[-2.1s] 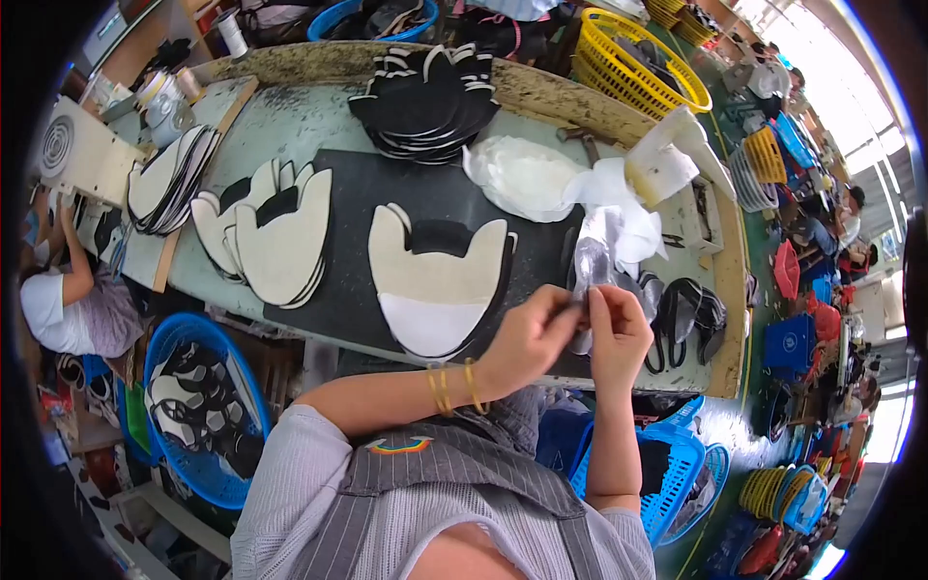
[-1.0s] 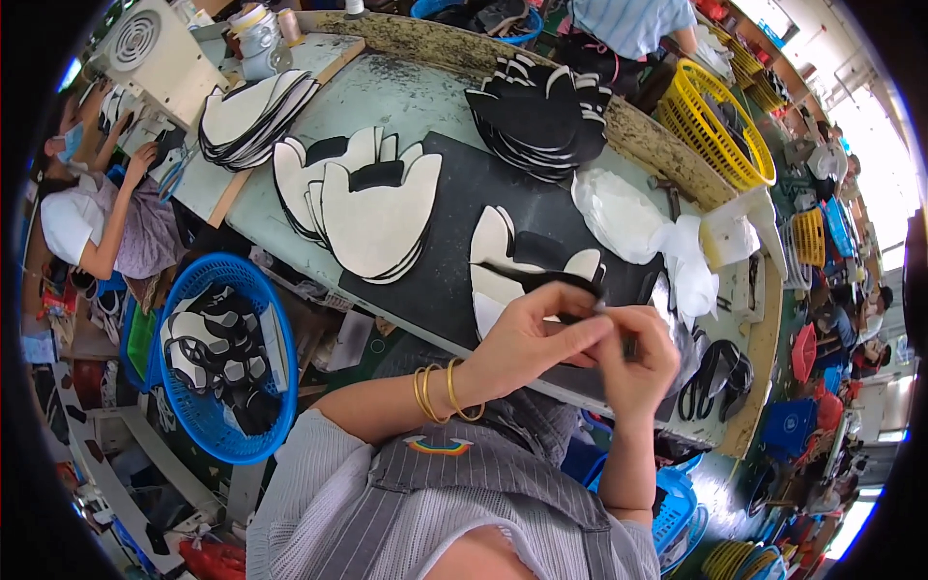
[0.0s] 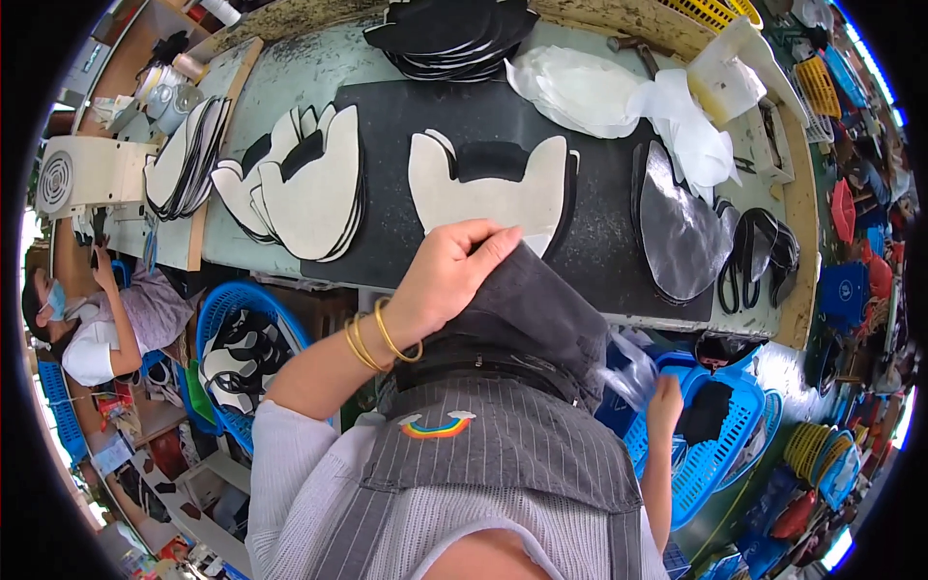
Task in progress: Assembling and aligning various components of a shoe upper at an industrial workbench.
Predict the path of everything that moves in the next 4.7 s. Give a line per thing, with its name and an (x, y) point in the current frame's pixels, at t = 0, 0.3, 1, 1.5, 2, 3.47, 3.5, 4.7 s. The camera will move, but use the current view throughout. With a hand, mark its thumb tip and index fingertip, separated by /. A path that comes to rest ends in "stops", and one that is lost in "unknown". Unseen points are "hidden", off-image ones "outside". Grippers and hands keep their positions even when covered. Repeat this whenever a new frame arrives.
black leather vamp piece: (534, 304) (565, 308) (495, 237) (498, 235) (491, 210) (484, 240) (484, 240) (488, 226)
left hand: (516, 236)/(519, 256) (574, 398)/(572, 384) (444, 200)/(444, 202) (448, 197)/(435, 189) (537, 292)/(522, 234) (447, 237)/(459, 210) (447, 211)/(457, 187) (443, 221)/(442, 219)
right hand: (660, 378)/(660, 378) (639, 321)/(583, 317) (548, 224)/(547, 209) (545, 218)/(546, 209) (559, 191)/(564, 178) (513, 259)/(498, 217) (501, 248)/(486, 195) (477, 263)/(482, 190)

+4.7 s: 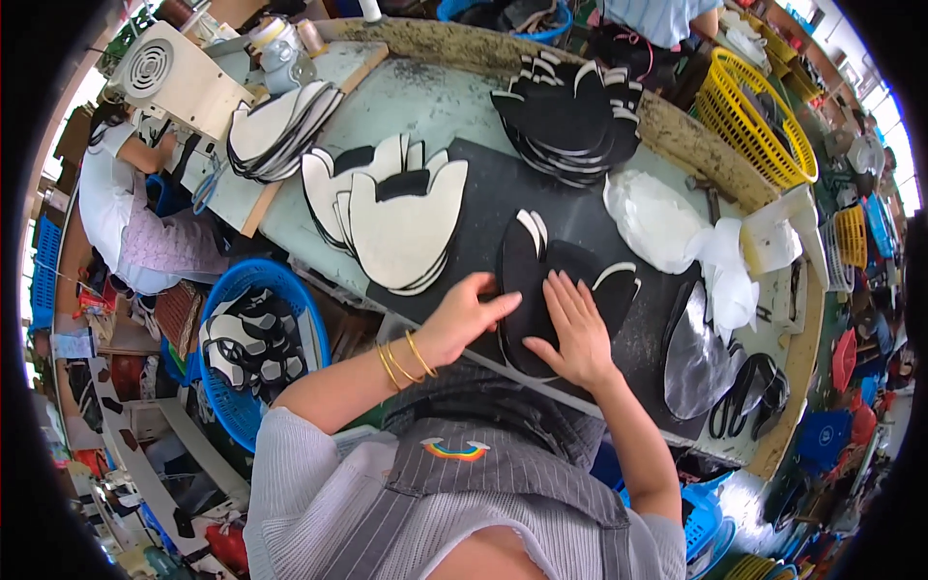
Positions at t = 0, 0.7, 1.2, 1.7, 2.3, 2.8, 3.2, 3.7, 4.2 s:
black leather vamp piece: (548, 312) (588, 218) (574, 112) stops
white shoe lining with black tab: (551, 304) (568, 208) hidden hidden hidden hidden hidden hidden hidden
white shoe lining with black tab: (403, 236) (403, 236) (403, 236) (408, 236) (506, 210) (541, 317) stops
left hand: (515, 296)/(510, 292) (556, 246)/(575, 258) (430, 289)/(422, 261) (427, 285)/(426, 267) (495, 252)/(510, 204) (648, 271)/(635, 267) (658, 252)/(650, 232) (654, 244)/(653, 225) (655, 250)/(649, 220)
right hand: (528, 340)/(553, 280) (610, 304)/(594, 254) (514, 203)/(515, 193) (476, 220)/(466, 223) (498, 241)/(504, 223) (661, 210)/(672, 189) (662, 190)/(664, 188) (686, 195)/(686, 193) (686, 191)/(684, 190)

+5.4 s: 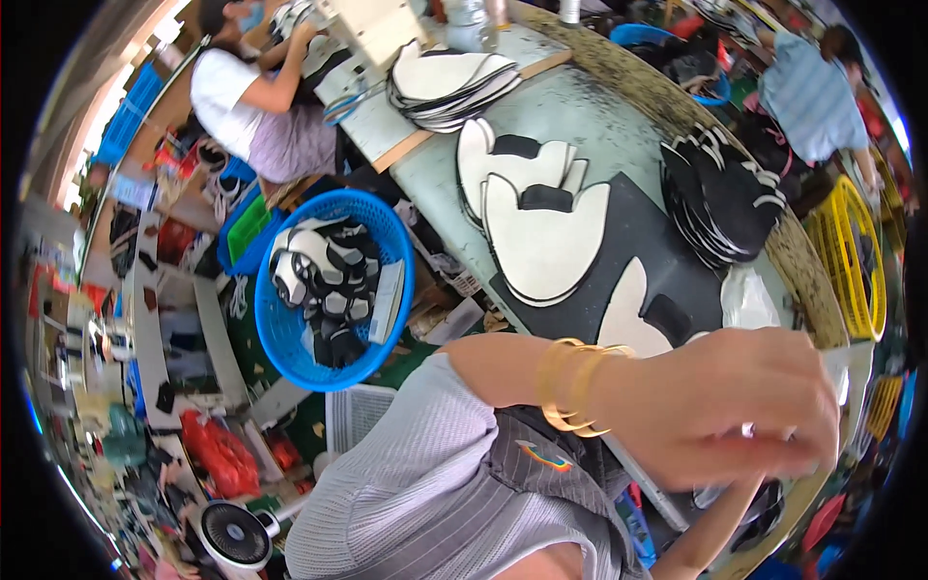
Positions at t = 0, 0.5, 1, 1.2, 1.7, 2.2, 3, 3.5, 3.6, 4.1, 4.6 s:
thin white toe reinforcement: hidden hidden hidden hidden hidden (751, 322) (756, 318) (794, 386) (815, 416) (765, 364) (740, 381)
left hand: (788, 471)/(790, 470) outside (830, 457)/(824, 496) (859, 399)/(852, 437) (809, 249)/(818, 260) (741, 285)/(741, 282) (748, 280)/(745, 288) (745, 284)/(736, 289) (740, 282)/(732, 283) (744, 366)/(752, 348) (738, 362)/(741, 354)
right hand: (771, 387)/(784, 370) (754, 385)/(766, 372) (759, 335)/(765, 325) (773, 347)/(779, 338) (767, 333)/(774, 318) (748, 299)/(745, 303) (753, 308)/(748, 308) (812, 414)/(810, 415) (825, 443)/(827, 438) (746, 368)/(746, 367) (737, 367)/(742, 371)

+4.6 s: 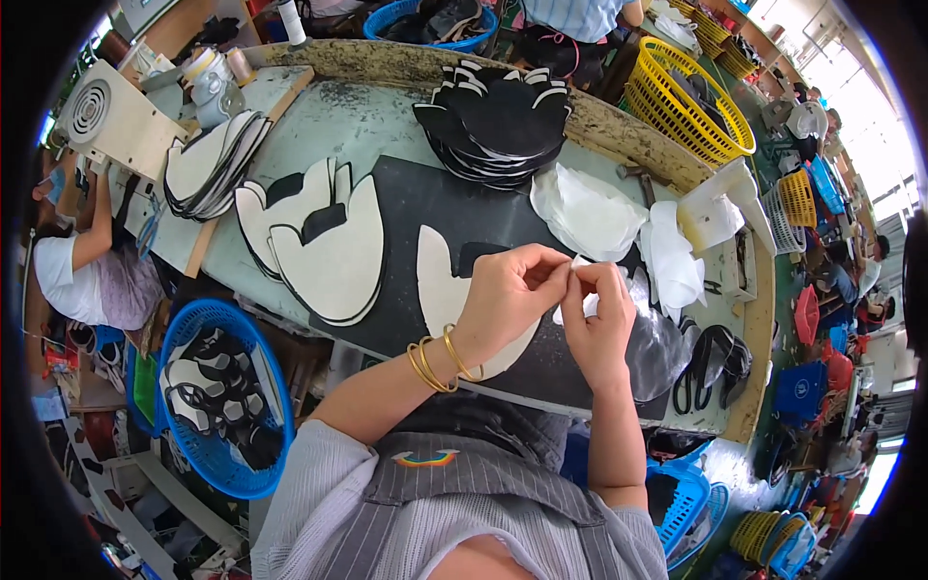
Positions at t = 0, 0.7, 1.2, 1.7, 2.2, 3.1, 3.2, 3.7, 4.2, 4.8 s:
thin white toe reinforcement: (587, 287) (536, 260) (469, 262) (522, 287) (515, 315) (535, 374) (444, 406) (510, 404) (485, 351) (485, 355)
thin white half-round sheet: hidden (652, 302) (670, 264) stops
left hand: (566, 273)/(568, 263) (497, 224)/(493, 227) (427, 245)/(433, 247) (496, 300)/(513, 293) (512, 332)/(517, 328) (498, 366)/(482, 381) (457, 375)/(441, 392) (474, 415)/(478, 394) (444, 340)/(440, 321) (464, 379)/(472, 335)
right hand: (572, 277)/(579, 278) (709, 301)/(704, 293) (530, 255)/(506, 262) (509, 322)/(517, 297) (529, 338)/(524, 320) (604, 364)/(602, 372) (597, 400)/(598, 402) (534, 398)/(535, 391) (507, 359)/(509, 352) (503, 359)/(508, 360)

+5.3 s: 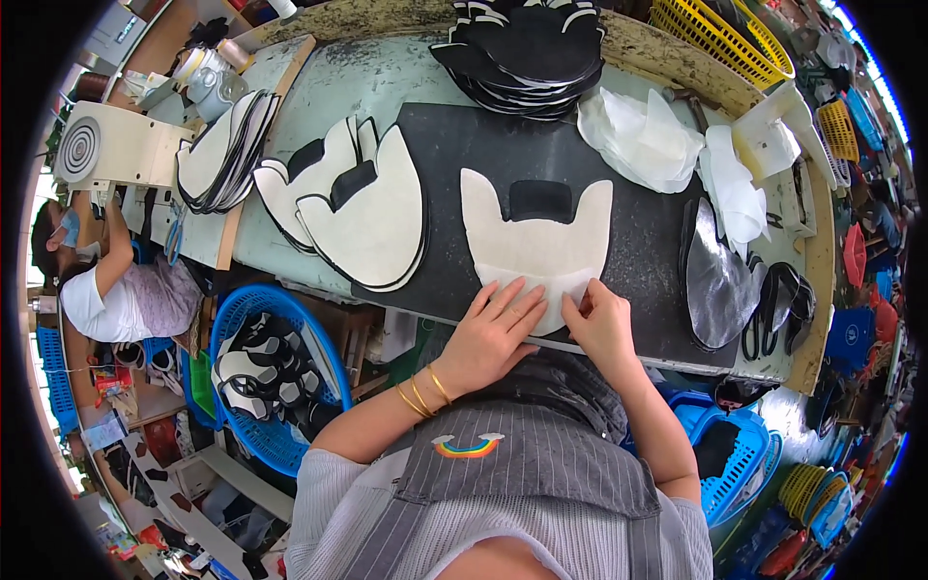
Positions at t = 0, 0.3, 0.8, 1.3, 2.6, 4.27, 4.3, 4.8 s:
black leather vamp piece: (718, 283) (718, 283) (718, 283) (718, 283) (577, 254) (551, 301) (562, 294) (534, 286)
left hand: (529, 351)/(545, 303) (500, 327)/(524, 299) (512, 338)/(525, 311) (515, 343)/(531, 318) (546, 254)/(552, 215) (536, 260)/(543, 200) (547, 260)/(553, 201) (508, 264)/(511, 213)
right hand: (564, 299)/(580, 311) (601, 302)/(612, 296) (581, 333)/(567, 301) (568, 341)/(562, 320) (612, 318)/(623, 295) (581, 335)/(588, 337) (589, 335)/(595, 337) (574, 339)/(571, 333)

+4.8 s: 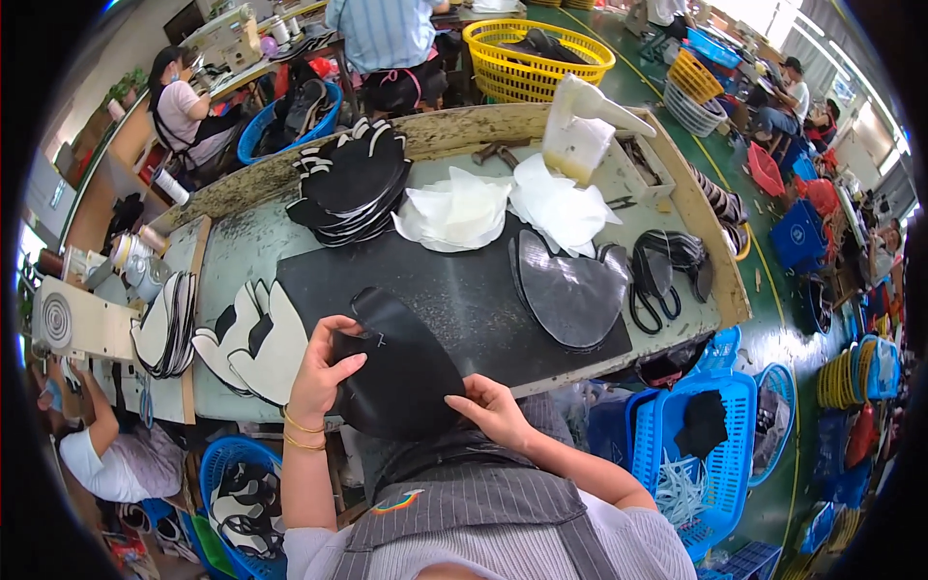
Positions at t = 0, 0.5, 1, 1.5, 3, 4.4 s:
black leather vamp piece: (399, 370) (410, 362) (403, 345) (420, 333) hidden hidden
left hand: (363, 360)/(353, 323) (374, 351)/(361, 316) (361, 341)/(358, 296) (379, 311)/(383, 269) (311, 525)/(330, 530) (294, 503)/(294, 503)
right hand: (450, 399)/(450, 396) (463, 384)/(462, 370) (457, 385)/(459, 370) (471, 371)/(472, 345) (303, 413)/(288, 398) (257, 504)/(242, 500)

